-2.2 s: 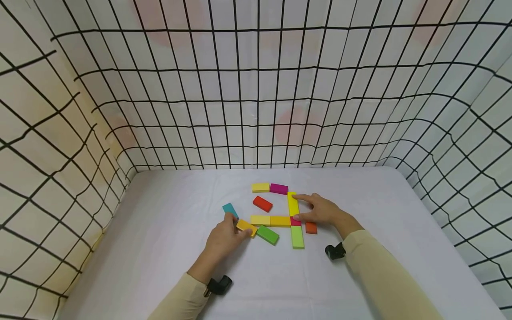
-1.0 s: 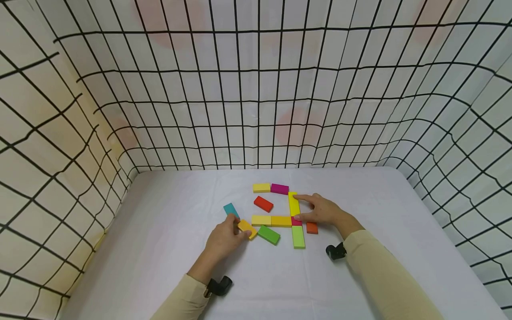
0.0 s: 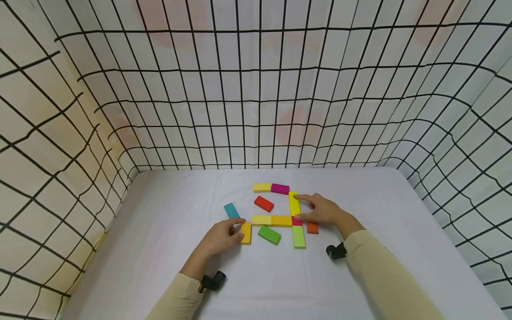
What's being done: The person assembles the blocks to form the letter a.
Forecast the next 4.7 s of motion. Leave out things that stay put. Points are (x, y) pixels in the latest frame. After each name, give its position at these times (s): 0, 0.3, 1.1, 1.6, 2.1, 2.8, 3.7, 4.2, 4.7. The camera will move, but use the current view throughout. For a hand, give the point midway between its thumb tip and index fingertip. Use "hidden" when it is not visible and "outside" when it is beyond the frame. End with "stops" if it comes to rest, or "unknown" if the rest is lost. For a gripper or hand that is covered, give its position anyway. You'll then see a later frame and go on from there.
left hand: (249, 228) (249, 228) (249, 228) (249, 228) (250, 228) (250, 228) (250, 228) (263, 224) (312, 235)

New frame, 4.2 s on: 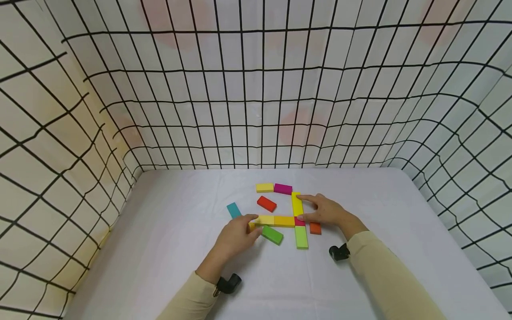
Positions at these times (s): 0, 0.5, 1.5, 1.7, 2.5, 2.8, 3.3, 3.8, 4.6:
small orange-red square block: (315, 228) (315, 228) (321, 241) (321, 241) (317, 241) (310, 242) (294, 251) (291, 258) (295, 255)
left hand: (265, 224) (315, 235) (321, 243) (321, 243) (319, 243) (313, 244) (297, 253) (291, 262) (295, 260)

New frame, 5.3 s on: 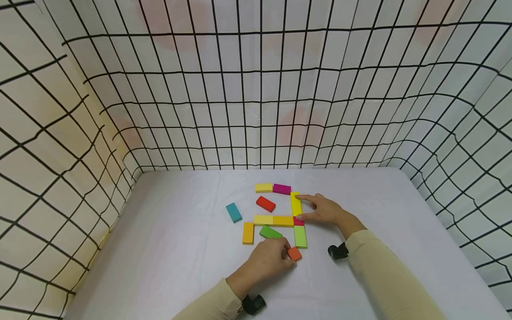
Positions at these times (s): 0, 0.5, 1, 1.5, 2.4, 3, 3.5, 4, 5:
green rectangular block: (270, 233) (270, 233) (270, 233) (272, 236) (266, 258) (258, 256) stops
left hand: (295, 258) (296, 258) (286, 243) (277, 237) (270, 256) (262, 254) (261, 253) (261, 252) (260, 248)

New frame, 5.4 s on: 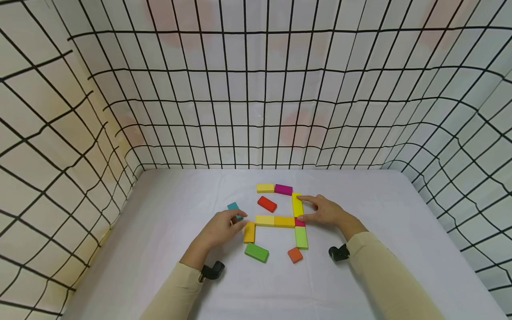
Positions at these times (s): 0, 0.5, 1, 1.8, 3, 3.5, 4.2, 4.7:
teal rectangular block: (234, 210) (235, 212) (236, 215) (234, 215) (249, 223) (265, 234) (277, 255) (280, 260)
left hand: (250, 220) (236, 207) (234, 215) (235, 218) (251, 226) (265, 237) (278, 257) (280, 261)

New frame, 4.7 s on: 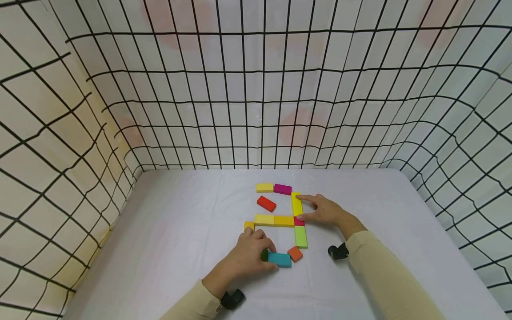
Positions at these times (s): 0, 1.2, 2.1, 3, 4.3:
left hand: (279, 261) (282, 260) (291, 260) (273, 254) (259, 251)

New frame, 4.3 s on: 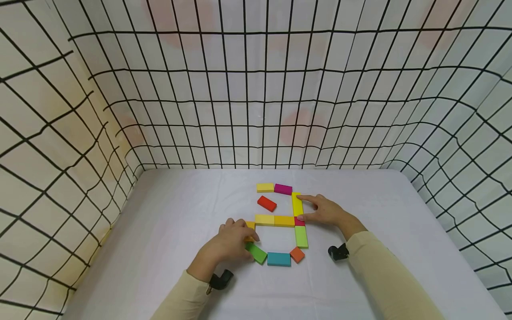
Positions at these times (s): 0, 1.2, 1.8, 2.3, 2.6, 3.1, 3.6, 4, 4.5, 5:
left hand: (260, 251) (251, 228) stops
right hand: (301, 208) (301, 208) (301, 207) (301, 208) (302, 207) (301, 208) (301, 204) (286, 203) (279, 209) (277, 209)

